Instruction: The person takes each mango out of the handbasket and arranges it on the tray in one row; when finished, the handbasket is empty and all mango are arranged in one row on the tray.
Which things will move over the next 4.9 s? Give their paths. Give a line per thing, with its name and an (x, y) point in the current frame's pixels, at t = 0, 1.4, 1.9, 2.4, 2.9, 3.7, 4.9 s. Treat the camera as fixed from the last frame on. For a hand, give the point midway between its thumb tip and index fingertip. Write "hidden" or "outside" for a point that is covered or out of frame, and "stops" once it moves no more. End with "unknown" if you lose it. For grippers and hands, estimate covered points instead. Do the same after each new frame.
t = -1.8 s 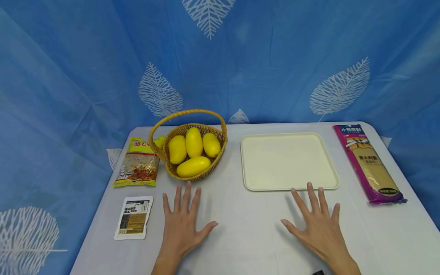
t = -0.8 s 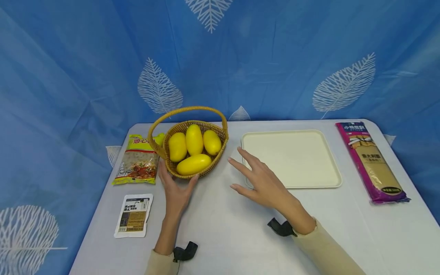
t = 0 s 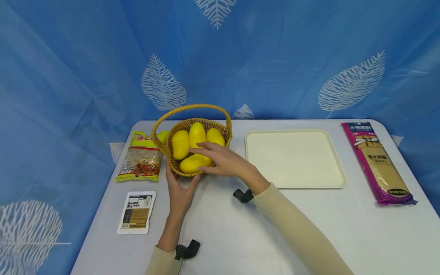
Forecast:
yellow mango: (196, 163) (194, 163) (194, 159) (199, 154) (215, 149) (252, 145) (255, 151)
right hand: (195, 161) (195, 165) (196, 162) (202, 158) (219, 154) (256, 151) (262, 153)

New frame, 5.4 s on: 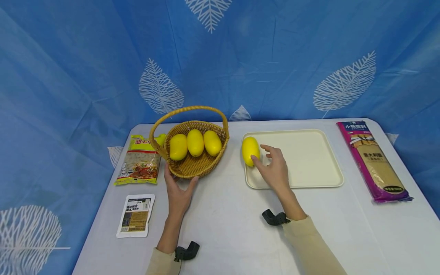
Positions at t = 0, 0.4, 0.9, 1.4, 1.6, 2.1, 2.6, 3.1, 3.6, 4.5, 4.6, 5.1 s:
yellow mango: (212, 143) (212, 143) (212, 143) (212, 143) (212, 143) (209, 143) (210, 142) (210, 143) (210, 143) (212, 142) (214, 144) (239, 147)
right hand: (258, 152) (249, 148) (211, 146) (203, 147) (202, 147) (204, 147) (206, 148) (207, 149) (207, 149) (210, 148) (213, 150) (237, 154)

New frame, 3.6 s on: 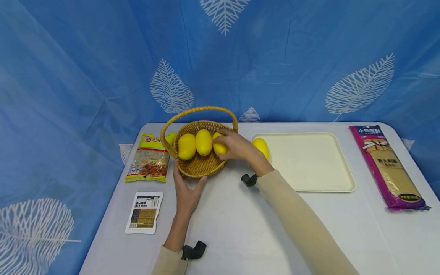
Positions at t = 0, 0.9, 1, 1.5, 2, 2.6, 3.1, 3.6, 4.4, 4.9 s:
yellow mango: (220, 144) (223, 144) (224, 145) (249, 149) (264, 149) (282, 151) (282, 153) stops
right hand: (217, 149) (220, 149) (223, 151) (247, 156) (265, 155) (284, 155) (284, 157) (284, 158) (286, 154) (269, 148)

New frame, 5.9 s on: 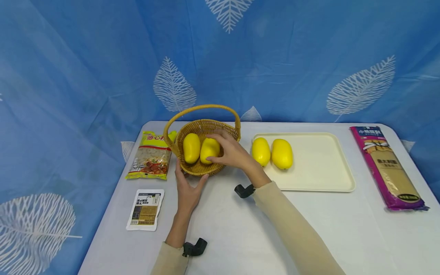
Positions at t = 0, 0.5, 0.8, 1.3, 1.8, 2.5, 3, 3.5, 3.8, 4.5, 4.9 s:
yellow mango: (210, 150) (208, 150) (208, 150) (208, 150) (208, 149) (215, 143) (234, 146) (271, 143) (289, 141) (311, 150) (307, 154)
right hand: (207, 147) (202, 152) (203, 153) (204, 154) (203, 153) (211, 149) (231, 157) (269, 154) (288, 151) (310, 156) (304, 159)

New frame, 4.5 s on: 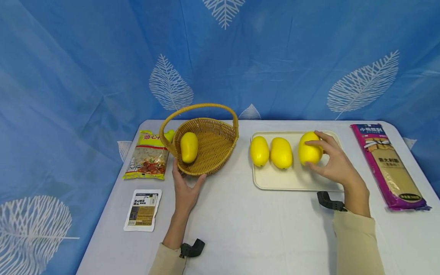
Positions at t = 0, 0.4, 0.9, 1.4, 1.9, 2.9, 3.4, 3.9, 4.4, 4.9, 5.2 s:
right hand: (309, 155) (304, 158) (305, 156) (306, 152) (266, 160) (202, 147) (189, 148) (184, 153) (185, 153) (186, 153) (186, 149)

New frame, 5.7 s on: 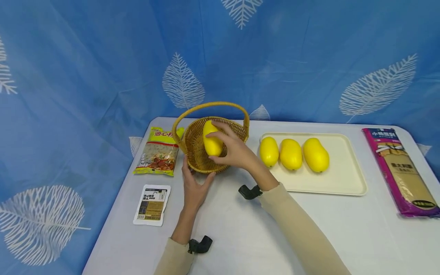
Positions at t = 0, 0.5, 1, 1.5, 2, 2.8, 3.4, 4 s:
yellow mango: (212, 139) (227, 141) (255, 142) (293, 138) (322, 137) (354, 144) (345, 154) (338, 156)
right hand: (209, 147) (225, 151) (255, 154) (293, 151) (324, 147) (356, 150) (344, 158) (341, 161)

